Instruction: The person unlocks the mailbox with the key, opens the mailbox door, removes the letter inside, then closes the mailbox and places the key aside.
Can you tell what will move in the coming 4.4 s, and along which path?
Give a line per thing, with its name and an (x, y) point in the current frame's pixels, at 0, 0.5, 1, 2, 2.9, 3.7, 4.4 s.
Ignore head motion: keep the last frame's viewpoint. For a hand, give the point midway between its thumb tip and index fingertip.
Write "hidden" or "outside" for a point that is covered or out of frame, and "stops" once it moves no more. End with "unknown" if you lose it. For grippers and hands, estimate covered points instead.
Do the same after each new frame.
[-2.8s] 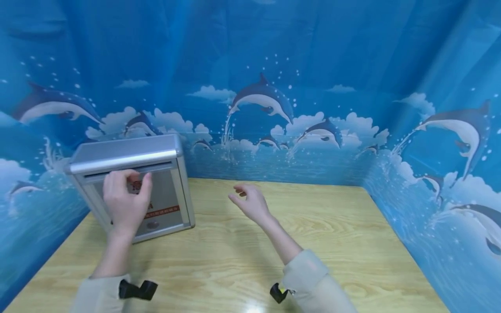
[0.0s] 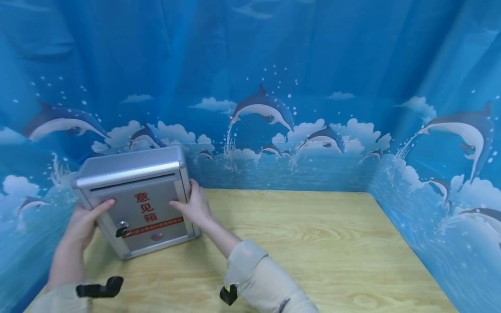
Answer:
silver metal mailbox: (139, 203) (139, 203) (139, 202) (156, 190) (194, 181) (225, 179) (253, 180)
keys with black heads: (121, 231) (121, 231) (121, 231) (137, 219) (173, 207) (203, 203) (228, 204)
left hand: (105, 188) (107, 192) (106, 193) (120, 174) (160, 165) (193, 162) (223, 162)
right hand: (179, 189) (179, 189) (180, 190) (197, 177) (229, 173) (258, 174) (283, 177)

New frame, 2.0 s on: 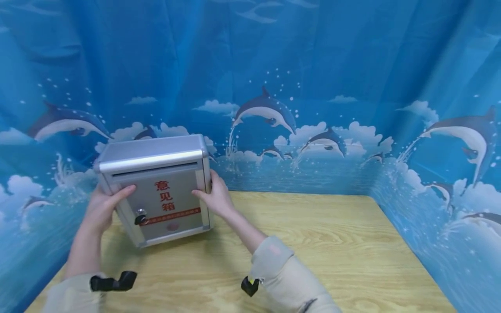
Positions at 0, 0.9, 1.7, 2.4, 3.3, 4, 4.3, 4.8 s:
silver metal mailbox: (158, 190) (196, 182) (227, 180) (254, 182) (276, 190) (278, 192) stops
keys with black heads: (139, 219) (175, 208) (205, 204) (230, 205) (252, 210) (255, 212) stops
left hand: (123, 174) (162, 166) (195, 163) (225, 163) (246, 170) (249, 172) stops
right hand: (199, 179) (231, 175) (260, 175) (285, 179) (305, 188) (308, 190) stops

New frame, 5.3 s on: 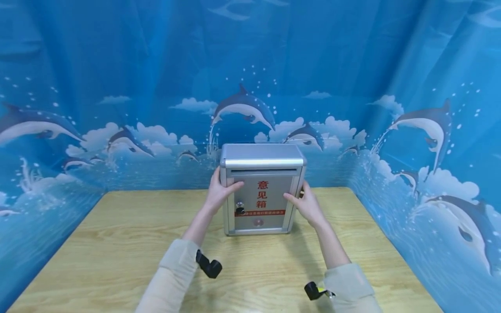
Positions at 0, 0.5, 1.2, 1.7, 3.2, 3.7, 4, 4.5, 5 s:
left hand: (232, 172) (228, 174) (224, 160) (235, 160) (241, 161) stops
right hand: (291, 185) (292, 197) (284, 227) (262, 234) (239, 213) stops

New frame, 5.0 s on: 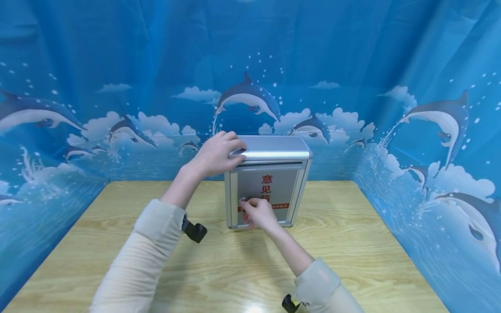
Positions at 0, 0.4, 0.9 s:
keys with black heads: (244, 203) (246, 209) (252, 221)
right hand: (240, 207) (242, 212) (253, 227)

